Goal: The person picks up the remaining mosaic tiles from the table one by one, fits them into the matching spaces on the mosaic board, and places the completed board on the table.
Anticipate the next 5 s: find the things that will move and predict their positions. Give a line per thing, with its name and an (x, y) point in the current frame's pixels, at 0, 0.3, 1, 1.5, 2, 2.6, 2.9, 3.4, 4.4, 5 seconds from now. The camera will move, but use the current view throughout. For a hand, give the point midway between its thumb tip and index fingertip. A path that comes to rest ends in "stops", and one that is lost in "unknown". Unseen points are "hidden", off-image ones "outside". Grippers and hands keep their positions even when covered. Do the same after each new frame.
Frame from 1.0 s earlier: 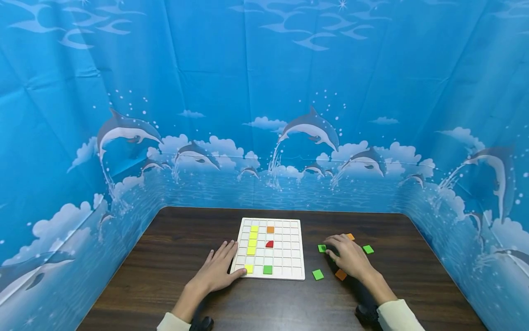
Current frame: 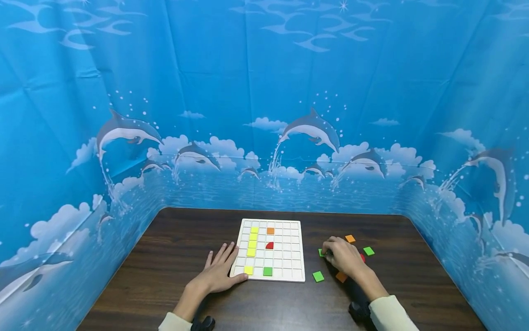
green square tile: (322, 252) (321, 252) (303, 249) (284, 253) (270, 260) stops
right hand: (319, 257) (317, 257) (298, 255) (279, 257) (265, 262) (263, 266) (263, 266) (266, 266) (309, 267) (312, 282)

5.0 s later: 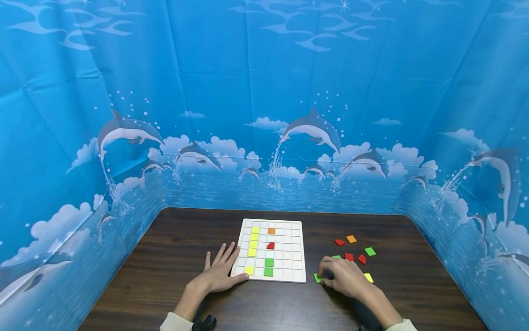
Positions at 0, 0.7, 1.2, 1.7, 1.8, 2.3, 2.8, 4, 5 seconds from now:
green square tile: (318, 278) (316, 277) (304, 270) (290, 268) (287, 268) (278, 270) stops
right hand: (313, 282) (313, 283) (301, 276) (286, 273) (283, 273) (273, 275) (273, 277) (276, 276) (316, 260)

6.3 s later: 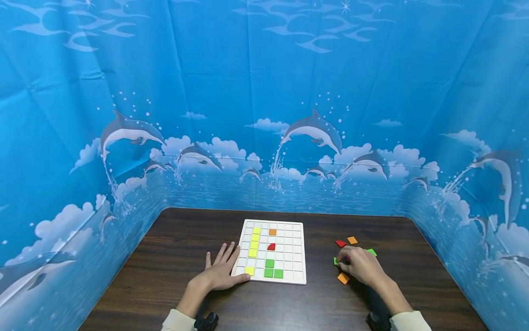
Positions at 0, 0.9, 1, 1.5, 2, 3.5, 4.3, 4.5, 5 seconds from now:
green square tile: (337, 261) (323, 258) (320, 258) (304, 263) (293, 266) (289, 274) stops
right hand: (332, 265) (318, 263) (315, 264) (299, 268) (288, 272) (283, 282) (284, 279) (286, 277) (299, 266)

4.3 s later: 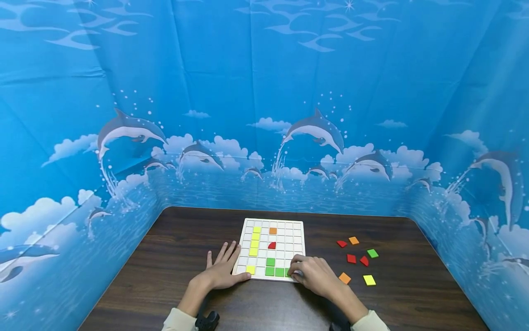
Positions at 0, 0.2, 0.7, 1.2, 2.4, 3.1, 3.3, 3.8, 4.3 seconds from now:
green square tile: (373, 253) (373, 253) (373, 253) (373, 253) (371, 253) (372, 252) (371, 252) (370, 251) (359, 248)
right hand: (284, 278) (286, 276) (299, 266) (327, 257) (366, 255) (368, 258) (368, 258) (368, 257) (355, 254)

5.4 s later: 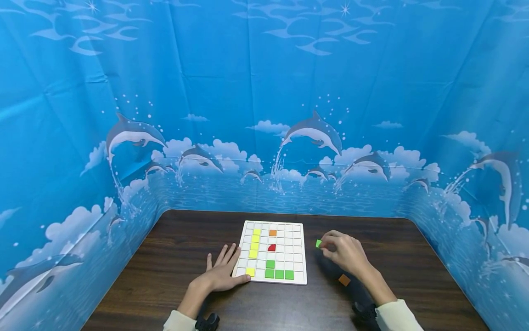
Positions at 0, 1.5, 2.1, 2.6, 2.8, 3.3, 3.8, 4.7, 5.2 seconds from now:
green square tile: (319, 244) (276, 254) (271, 255) stops
right hand: (316, 251) (272, 258) (265, 259) (265, 259) (265, 259) (266, 260) (271, 260) (308, 254) (337, 257)

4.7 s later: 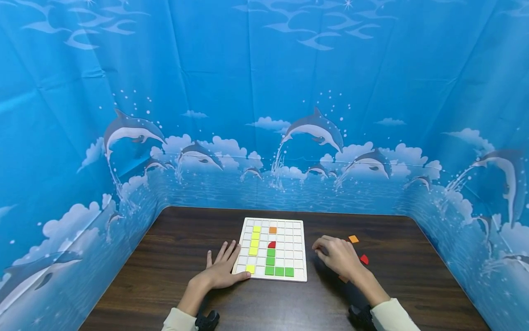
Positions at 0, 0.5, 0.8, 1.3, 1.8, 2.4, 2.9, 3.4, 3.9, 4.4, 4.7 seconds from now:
red square tile: hidden hidden (350, 258) (350, 258) (350, 258) (346, 254) (335, 250) (321, 244) (309, 241) (298, 241) (292, 243)
right hand: (309, 251) (338, 255) (345, 262) (346, 264) (346, 265) (342, 261) (330, 255) (317, 251) (305, 247) (293, 247) (288, 248)

